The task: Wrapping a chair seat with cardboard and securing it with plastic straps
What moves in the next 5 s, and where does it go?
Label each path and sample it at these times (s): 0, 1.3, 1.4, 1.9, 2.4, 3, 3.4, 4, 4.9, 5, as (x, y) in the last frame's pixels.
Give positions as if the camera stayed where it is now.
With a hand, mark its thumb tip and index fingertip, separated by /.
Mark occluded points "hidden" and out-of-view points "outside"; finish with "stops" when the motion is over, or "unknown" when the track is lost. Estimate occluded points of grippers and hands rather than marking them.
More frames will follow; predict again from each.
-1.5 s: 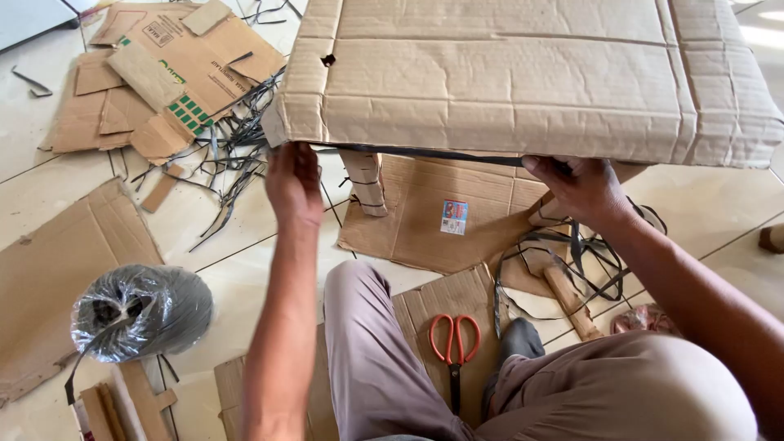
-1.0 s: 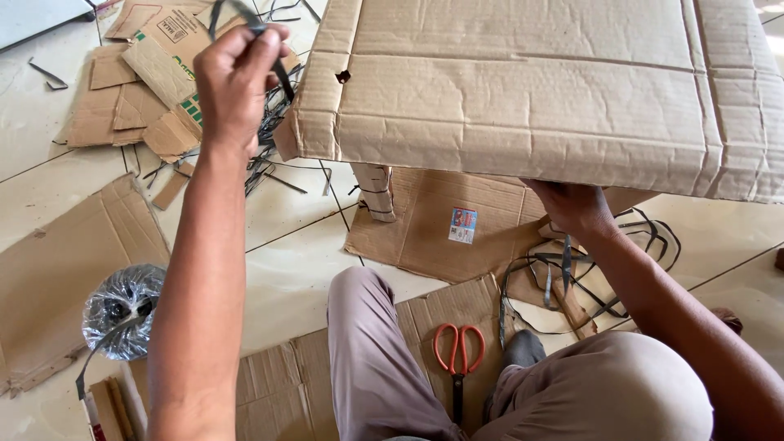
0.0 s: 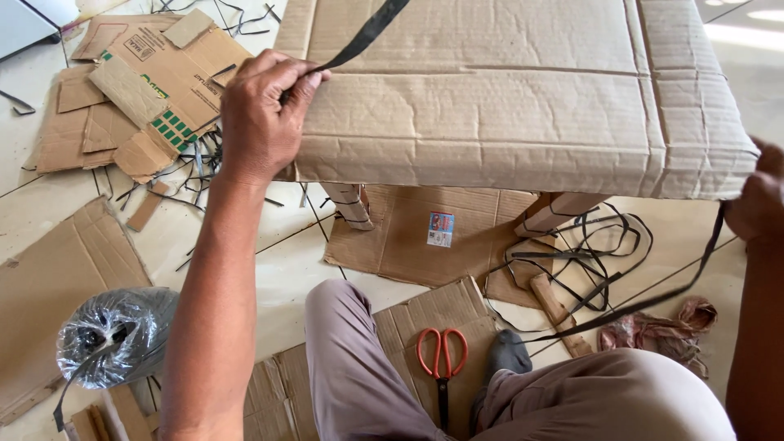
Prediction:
black plastic strap: (355, 47) (390, 46) (386, 52) (387, 46) (398, 56) (320, 85) (380, 85) (433, 85) (407, 104) (413, 105)
left hand: (318, 72)/(322, 74) (322, 81)/(322, 80) (325, 82)/(331, 77) (332, 84)/(336, 74) (350, 90)/(348, 87) (484, 61)/(487, 65) (632, 53)/(612, 64) (680, 84)/(663, 91) (712, 95)/(699, 109) (722, 96)/(703, 111)
right hand: (731, 167)/(739, 132) (551, 75)/(535, 87) (551, 70)/(534, 84) (576, 27)/(557, 43) (529, 96)/(512, 85) (670, 69)/(681, 61) (720, 73)/(718, 69) (689, 95)/(697, 95) (744, 80)/(731, 93) (751, 69)/(733, 90)

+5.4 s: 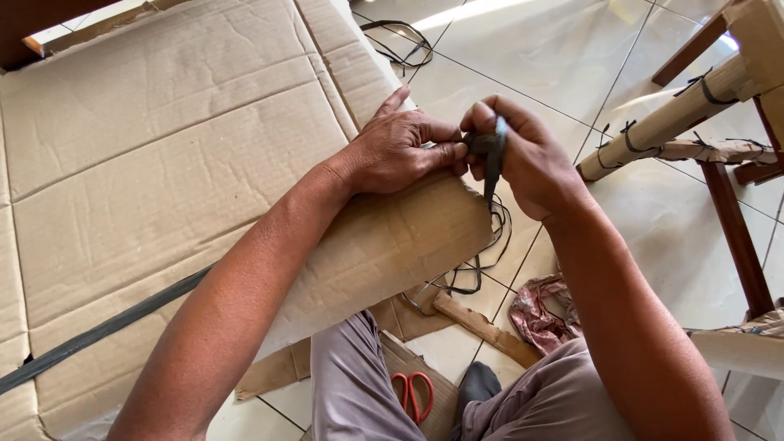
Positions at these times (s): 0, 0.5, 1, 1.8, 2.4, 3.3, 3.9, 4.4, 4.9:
black plastic strap: (165, 295) (190, 281) (177, 290) (180, 293) (186, 288) (206, 281) (208, 276) (208, 272) (205, 277)
left hand: (462, 147)/(458, 166) (458, 144)/(452, 165) (459, 139)/(457, 162) (456, 137)/(458, 155) (458, 136)/(464, 144) (453, 117)/(452, 134) (457, 127)/(440, 145) (464, 136)/(446, 137) (437, 145)/(447, 135)
right hand: (483, 107)/(467, 119) (517, 155)/(514, 139) (520, 193)/(521, 193) (465, 156)/(444, 152) (447, 162)/(443, 170) (492, 121)/(475, 137) (484, 142)/(467, 144) (475, 129)/(463, 127) (471, 130)/(479, 122)

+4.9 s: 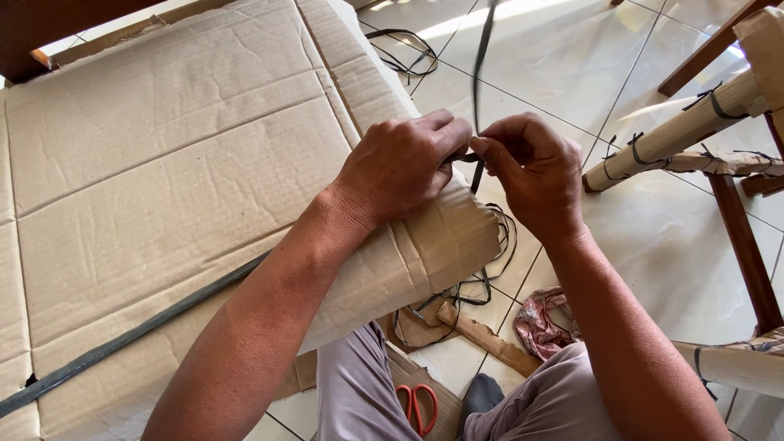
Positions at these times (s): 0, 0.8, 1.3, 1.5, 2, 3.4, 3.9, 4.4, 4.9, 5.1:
black plastic strap: (208, 292) (203, 294) (181, 310) (193, 307) (175, 311) (191, 309) (184, 315) (178, 320) (195, 312) (209, 302)
left hand: (444, 157)/(454, 146) (479, 144)/(495, 124) (434, 90)/(452, 113) (459, 123)/(461, 148) (458, 152)/(472, 148) (455, 131)/(470, 152) (455, 134)/(472, 156) (458, 143)/(467, 173) (465, 135)/(475, 164) (464, 139)/(477, 162)
right hand: (478, 142)/(486, 134) (494, 149)/(477, 141) (498, 148)/(487, 134) (496, 144)/(490, 135) (519, 120)/(520, 116) (510, 122)/(491, 131) (485, 103)/(478, 120) (485, 101)/(479, 118) (484, 134)/(472, 152) (514, 107)/(479, 120)

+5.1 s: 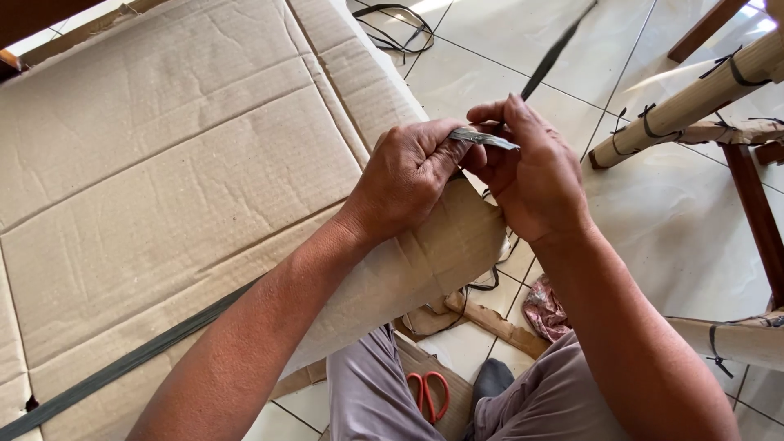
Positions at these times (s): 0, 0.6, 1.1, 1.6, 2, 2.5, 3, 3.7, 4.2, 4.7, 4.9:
black plastic strap: (196, 322) (195, 327) (176, 328) (188, 327) (172, 338) (192, 328) (198, 321) (197, 325) (194, 329) (204, 322) (201, 321)
left hand: (466, 136)/(481, 161) (458, 136)/(478, 167) (441, 89)/(469, 110) (454, 79)/(471, 88) (452, 184)/(456, 177) (453, 179)/(443, 184) (450, 171)/(444, 178) (451, 176)/(444, 181) stops
right hand: (518, 98)/(481, 113) (500, 71)/(508, 121) (481, 88)/(488, 124) (487, 94)/(497, 134) (487, 91)/(494, 135) (486, 110)/(469, 118) (482, 165)/(479, 161) (481, 167)/(467, 169) (470, 165)/(465, 164) (468, 153)/(466, 150) (477, 165)/(472, 165)

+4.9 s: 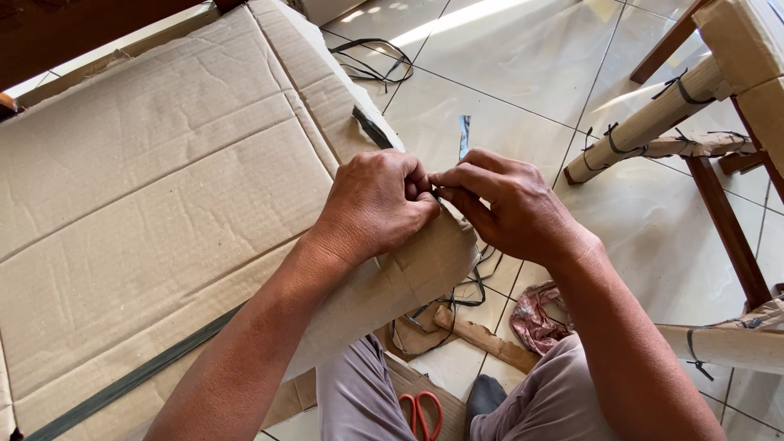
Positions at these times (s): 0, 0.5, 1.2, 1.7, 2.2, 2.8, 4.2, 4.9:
black plastic strap: (184, 347) (187, 347) (185, 346) (157, 364) (160, 365) (184, 355) (171, 355) (211, 342)
left hand: (423, 202)/(422, 198) (422, 204)/(424, 201) (430, 196)/(421, 201) (406, 207)/(402, 211) (431, 203)/(433, 205) (452, 179)/(448, 199) (441, 162)/(427, 172) (388, 161)/(375, 155)
right hand: (448, 189)/(443, 189) (438, 203)/(431, 215) (442, 183)/(438, 194) (456, 186)/(457, 190) (465, 190)/(468, 204) (485, 117)/(484, 166) (465, 129)/(478, 119) (439, 281)/(409, 216)

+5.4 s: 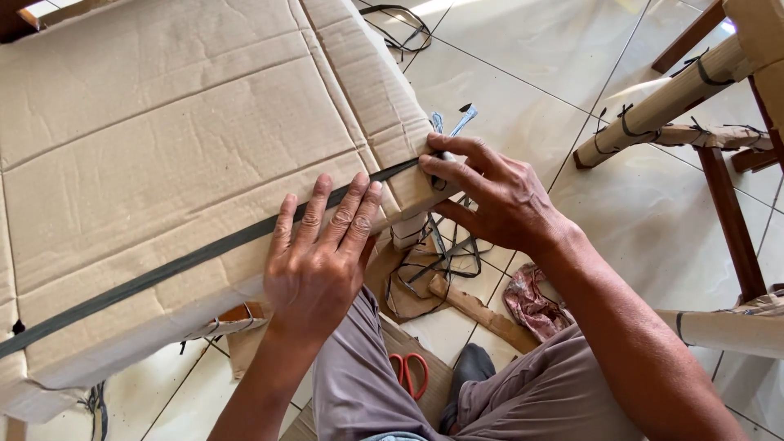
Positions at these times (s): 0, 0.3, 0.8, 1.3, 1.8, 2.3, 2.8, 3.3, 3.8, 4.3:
black plastic strap: (439, 257) (439, 257) (439, 257) (459, 253) (471, 311) (447, 323) (430, 340) (410, 286) (349, 393) (393, 316)
left hand: (357, 231)/(374, 185) (376, 233)/(383, 204) (422, 304)/(421, 296) (452, 301)/(451, 287) (441, 307)/(436, 286) (413, 310)/(403, 298) (411, 313)/(419, 313) (347, 309)/(348, 297) (311, 315)/(314, 291) (246, 347)/(258, 330)
right hand: (437, 203)/(426, 163) (442, 209)/(430, 156) (481, 206)/(495, 136) (505, 201)/(510, 158) (467, 275)/(455, 260) (430, 300)/(432, 305) (409, 268)/(414, 293) (492, 260)/(497, 242) (392, 356)/(390, 342) (524, 209)/(528, 203)

